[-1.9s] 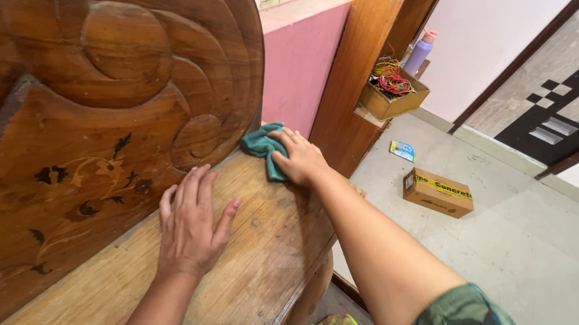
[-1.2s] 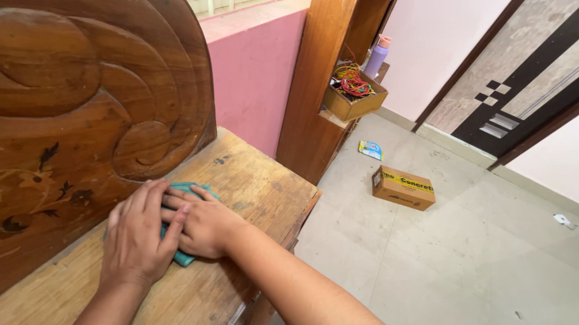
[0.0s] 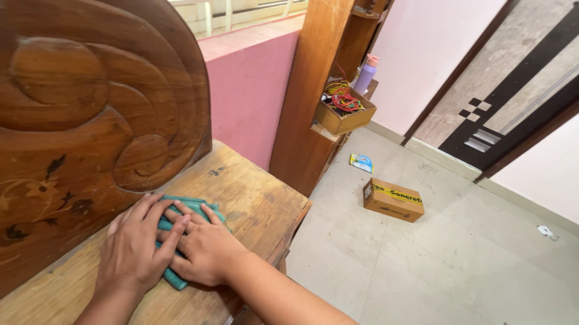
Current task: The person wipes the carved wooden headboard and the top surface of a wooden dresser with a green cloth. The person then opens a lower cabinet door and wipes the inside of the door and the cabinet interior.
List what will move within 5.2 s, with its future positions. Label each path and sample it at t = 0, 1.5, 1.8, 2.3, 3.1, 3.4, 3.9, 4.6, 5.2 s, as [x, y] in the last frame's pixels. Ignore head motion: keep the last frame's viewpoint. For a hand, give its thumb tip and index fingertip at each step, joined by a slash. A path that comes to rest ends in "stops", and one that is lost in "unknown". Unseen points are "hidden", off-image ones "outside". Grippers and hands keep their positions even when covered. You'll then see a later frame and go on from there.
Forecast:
green cloth: [184, 233] [253, 190] [228, 208] [209, 232] [196, 263] [244, 220] [255, 221] [266, 201] [197, 261]
right hand: [169, 255]/[155, 227] [239, 201]/[245, 174] [216, 222]/[223, 190] [206, 249]/[202, 214] [168, 286]/[199, 234] [221, 229]/[250, 197] [233, 231]/[259, 200] [245, 213]/[267, 183] [175, 286]/[181, 240]

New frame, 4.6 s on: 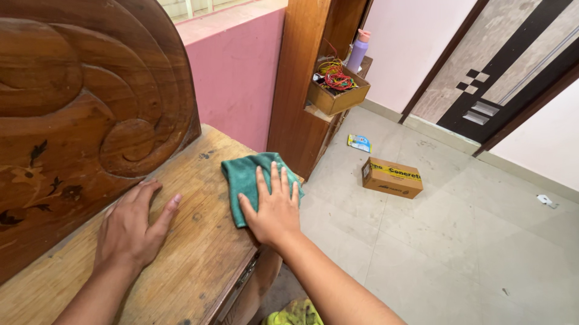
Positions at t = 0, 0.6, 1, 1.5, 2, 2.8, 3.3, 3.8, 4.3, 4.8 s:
green cloth: [260, 186] [193, 244] [244, 201] [194, 268] [250, 230] [252, 250] [257, 259] [262, 266] [306, 294] outside
brown wooden drop-down cabinet door: [262, 271] [262, 271] [262, 271] [262, 271] [262, 271] [262, 271] [262, 271] [238, 306] [262, 312] [269, 323]
left hand: [178, 196]/[156, 182] [180, 201]/[159, 185] [179, 208]/[158, 184] [167, 203]/[158, 186] [206, 249]/[187, 219] [203, 249]/[184, 226] [204, 249]/[185, 227] [240, 285]/[242, 232] [235, 283]/[239, 234] [235, 284]/[237, 234]
right hand: [238, 197]/[260, 168] [172, 268]/[176, 225] [221, 213]/[244, 182] [176, 304]/[178, 257] [249, 247]/[260, 218] [251, 250]/[270, 240] [262, 248]/[245, 250] [270, 254]/[253, 253] [314, 283]/[303, 289] [328, 320]/[319, 321]

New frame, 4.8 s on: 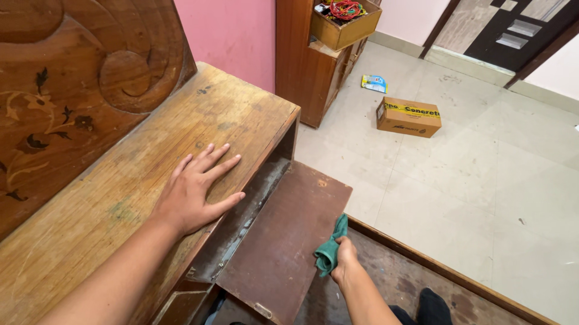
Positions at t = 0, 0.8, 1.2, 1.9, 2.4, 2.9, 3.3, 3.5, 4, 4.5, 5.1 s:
green cloth: [330, 247] [332, 246] [331, 250] [263, 247] [277, 237] [331, 229] [347, 224] [343, 221] [345, 225] [342, 229] [319, 219]
brown wooden drop-down cabinet door: [284, 242] [283, 239] [283, 238] [283, 242] [283, 247] [283, 253] [301, 234] [299, 233] [300, 233] [299, 234] [289, 229]
left hand: [241, 197]/[239, 156] [256, 295]/[239, 291] [264, 282]/[253, 273] [256, 299]/[246, 295] unknown
right hand: [337, 239]/[329, 240] [340, 236]/[328, 239] [339, 241]/[327, 243] [244, 279]/[232, 252] [276, 256]/[252, 233] [318, 232]/[351, 209] [333, 218]/[365, 202] [332, 215]/[362, 200] [334, 220]/[361, 206] [334, 228]/[356, 211] [314, 223]/[328, 197]

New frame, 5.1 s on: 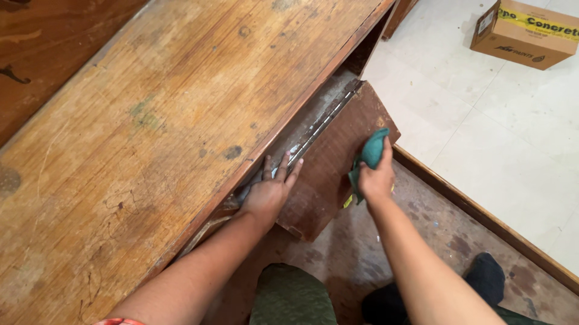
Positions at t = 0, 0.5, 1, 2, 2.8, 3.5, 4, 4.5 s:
green cloth: [369, 160] [309, 160] [304, 173] [306, 162] [322, 159] [317, 179] [338, 155] [316, 177]
left hand: [262, 192]/[300, 158] [268, 200]/[287, 155] [264, 199]/[287, 157] [271, 195]/[285, 157] [283, 192]/[301, 148] [283, 212]/[276, 171] [302, 198]/[283, 175] [297, 195]/[280, 175]
right hand: [362, 163]/[387, 136] [305, 180]/[308, 162] [296, 191]/[303, 170] [307, 179]/[305, 153] [321, 176]/[318, 142] [311, 207]/[302, 186] [323, 179]/[310, 161] [323, 202]/[295, 192]

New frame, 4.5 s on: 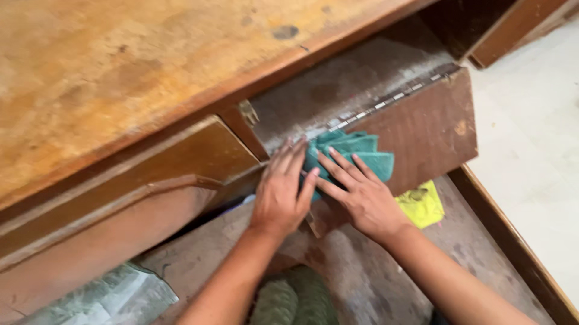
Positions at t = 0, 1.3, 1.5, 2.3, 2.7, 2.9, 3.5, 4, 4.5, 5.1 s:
green cloth: [346, 162] [345, 174] [383, 150] [370, 155] [328, 183] [357, 157] [368, 156] [370, 156] [381, 157] [395, 146]
left hand: [315, 170]/[304, 140] [330, 163]/[323, 133] [330, 163]/[322, 136] [329, 164]/[321, 136] [331, 168]/[318, 130] [334, 173]/[316, 125] [349, 153]/[351, 117] [354, 157]/[356, 115] [343, 150]/[358, 118] [346, 148]/[356, 119]
right hand: [343, 197]/[314, 171] [347, 207]/[315, 189] [367, 180]/[346, 152] [357, 193]/[333, 161] [323, 233]/[296, 211] [353, 196]/[323, 170] [358, 191]/[337, 163] [362, 193]/[341, 166] [373, 192]/[350, 163] [385, 176]/[363, 147]

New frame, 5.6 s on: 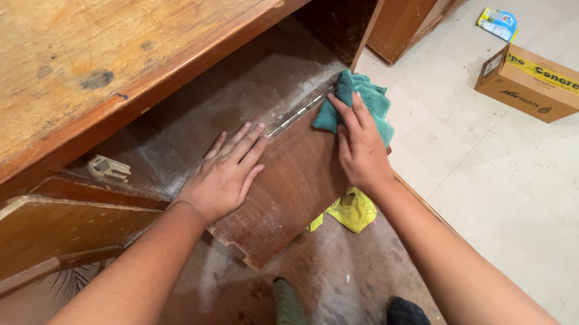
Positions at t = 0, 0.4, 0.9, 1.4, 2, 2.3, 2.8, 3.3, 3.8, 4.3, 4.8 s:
green cloth: [356, 108] [305, 156] [356, 114] [355, 113] [320, 151] [357, 105] [297, 168] [355, 124] [357, 104] [302, 153] [306, 146]
right hand: [339, 131]/[329, 100] [302, 183]/[274, 166] [338, 139]/[328, 108] [340, 136]/[330, 107] [313, 176]/[288, 157] [344, 131]/[334, 102] [302, 202]/[268, 183] [333, 145]/[328, 115] [342, 132]/[333, 101] [306, 180]/[275, 166] [306, 180]/[280, 155]

